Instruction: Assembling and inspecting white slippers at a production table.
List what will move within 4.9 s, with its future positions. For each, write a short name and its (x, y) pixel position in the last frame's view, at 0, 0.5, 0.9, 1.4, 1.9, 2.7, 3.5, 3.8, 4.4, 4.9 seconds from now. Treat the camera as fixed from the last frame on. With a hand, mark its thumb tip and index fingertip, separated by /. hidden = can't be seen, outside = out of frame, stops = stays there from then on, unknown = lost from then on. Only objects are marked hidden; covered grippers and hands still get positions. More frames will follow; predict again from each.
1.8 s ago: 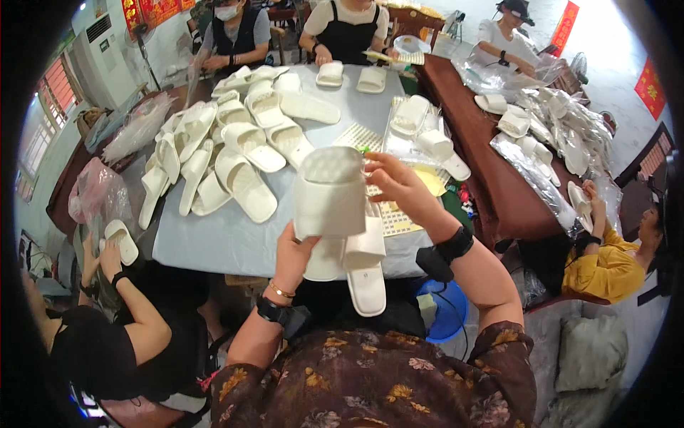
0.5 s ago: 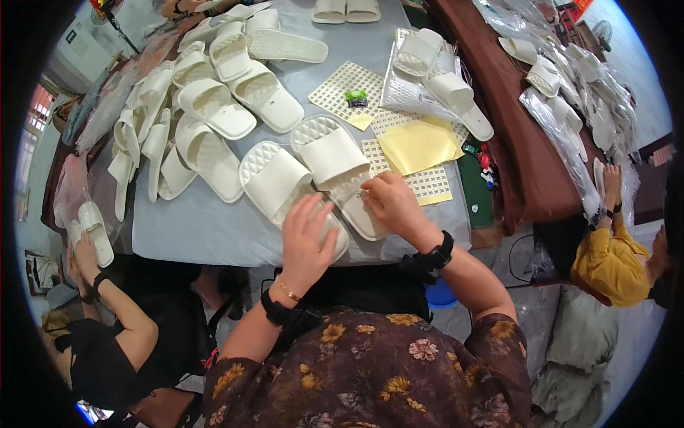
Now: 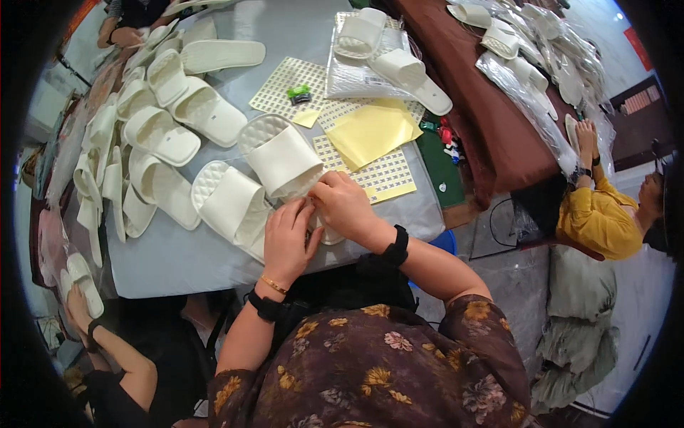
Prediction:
yellow sheet with a few rows of stickers: (373, 133) (373, 133) (373, 133) (373, 133) (371, 129) (377, 123) (395, 119) (431, 110) (378, 143) (373, 142)
sheet full of size stickers: (369, 171) (369, 171) (369, 171) (369, 171) (369, 171) (369, 171) (369, 171) (369, 171) (369, 171) (408, 165)
right hand: (319, 202)/(315, 193) (375, 157)/(371, 144) (388, 154)/(389, 133) (372, 168)/(372, 146) (384, 165)/(384, 156) (367, 166)/(370, 145) (430, 151)/(432, 140) (459, 137)/(462, 126) (384, 201)/(389, 171) (434, 166)/(437, 141)

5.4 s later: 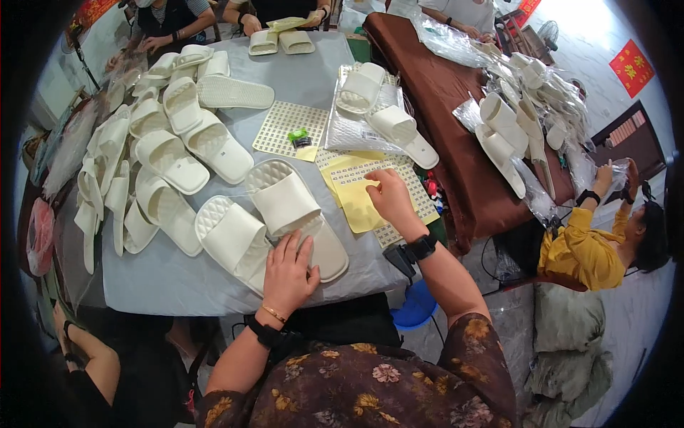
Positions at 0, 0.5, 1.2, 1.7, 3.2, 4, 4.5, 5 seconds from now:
right hand: (368, 189)/(366, 180) (350, 187)/(351, 182) (352, 185)/(351, 179) (347, 184)/(348, 180) (344, 199)/(347, 193) (319, 233)/(320, 230) stops

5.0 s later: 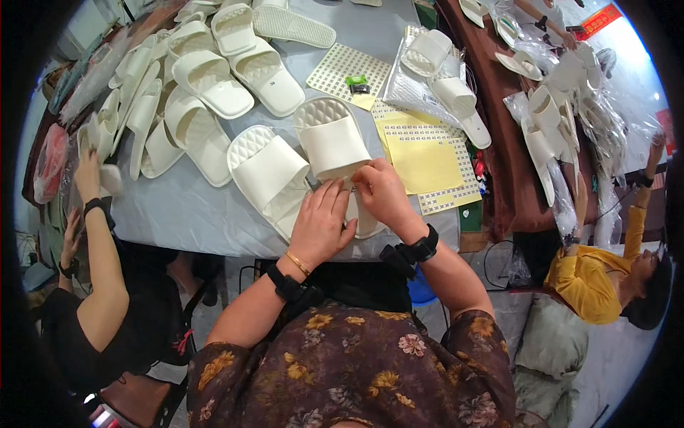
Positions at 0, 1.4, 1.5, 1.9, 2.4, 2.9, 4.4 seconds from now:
right hand: (359, 183)/(359, 179) (356, 198)/(357, 196) (357, 195)/(359, 194) (459, 196)/(460, 197) (462, 212)/(467, 211) (462, 178)/(463, 177) (438, 148)/(440, 144)

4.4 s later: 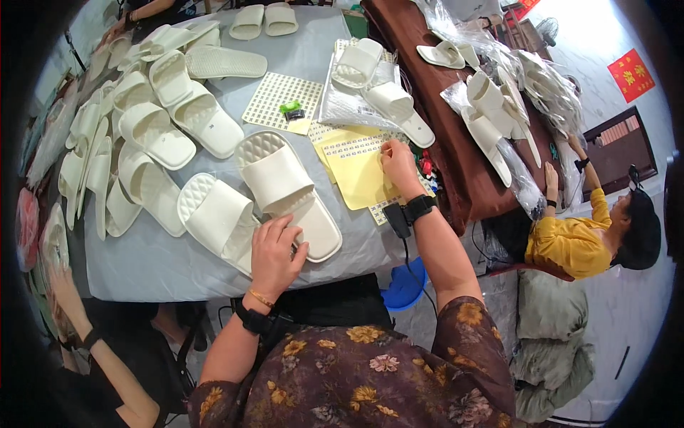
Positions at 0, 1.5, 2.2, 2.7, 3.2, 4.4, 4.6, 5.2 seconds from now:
white slipper (left foot): (222, 221) (222, 221) (222, 221) (222, 221) (235, 228) hidden hidden hidden
left hand: (303, 245)/(296, 231) (308, 244)/(299, 231) (306, 242)/(303, 220) (303, 244)/(299, 227) (301, 221)/(275, 205) (207, 172)/(191, 138) (310, 173)/(304, 116) (447, 236)/(451, 201)
right hand: (383, 155)/(384, 151) (315, 218)/(314, 211) (309, 212)/(310, 205) (314, 198)/(320, 192) (329, 196)/(333, 193) (335, 229)/(332, 218) (439, 232)/(435, 226) (472, 187)/(456, 181)

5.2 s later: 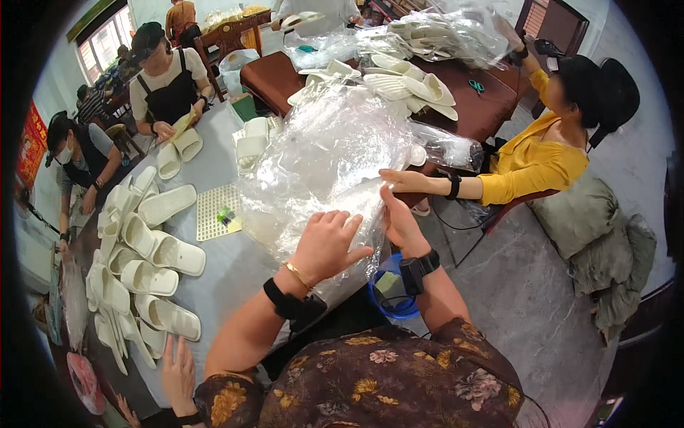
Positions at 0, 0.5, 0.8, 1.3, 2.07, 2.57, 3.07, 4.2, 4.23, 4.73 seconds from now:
bunch of clear plastic bags: (326, 177) (299, 154) (141, 122) (81, 343) (108, 381) (102, 355) stops
white slipper with size sticker: hidden hidden hidden hidden hidden (377, 143) (374, 136) (228, 316) (235, 305) (253, 257)
white slipper with size sticker: hidden hidden hidden hidden hidden (366, 104) (366, 104) (366, 104) (366, 104) (259, 264)
left hand: (367, 249)/(357, 219) (314, 228)/(289, 198) (213, 238)/(176, 207) (102, 331)/(104, 322) (134, 389)/(136, 385) (158, 356)/(161, 347) (229, 337)/(230, 332) (214, 324)/(222, 311) (217, 322)/(224, 308) (238, 293)/(209, 284)
right hand: (384, 189)/(370, 192) (312, 201)/(311, 196) (204, 250)/(195, 232) (169, 316)/(148, 317) (318, 229)/(306, 219) (343, 187)/(338, 174) (371, 124)/(381, 114) (277, 337)/(259, 309) (276, 336)/(260, 308) (275, 252)/(270, 259)

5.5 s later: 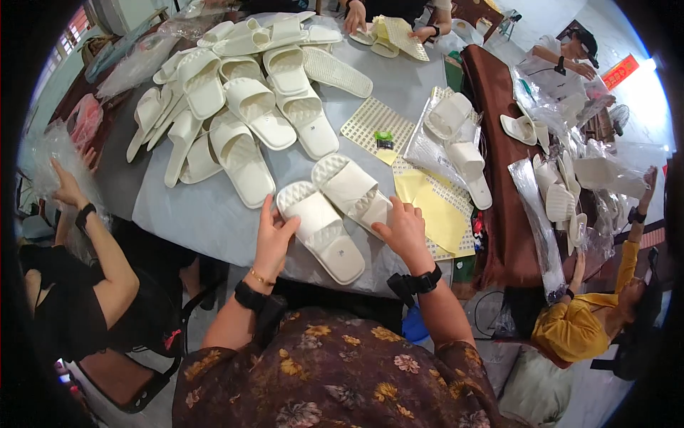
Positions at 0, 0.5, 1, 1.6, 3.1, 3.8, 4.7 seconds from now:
white slipper with size sticker: (321, 231) (320, 223) (356, 224) (355, 227) (359, 209) stops
white slipper with size sticker: (356, 195) (374, 195) (312, 211) (302, 230) (312, 214) stops
left hand: (296, 218)/(273, 199) (303, 204)/(289, 185) (296, 207)/(280, 192) (291, 235)/(277, 207) (353, 263)/(364, 238) (355, 263)/(364, 238) (357, 263)/(361, 244)
right hand: (377, 228)/(395, 201) (389, 225)/(395, 214) (361, 242)/(369, 217) (371, 241)/(378, 218) (361, 237)/(365, 235) (367, 242)/(368, 238) (370, 239)/(370, 236)

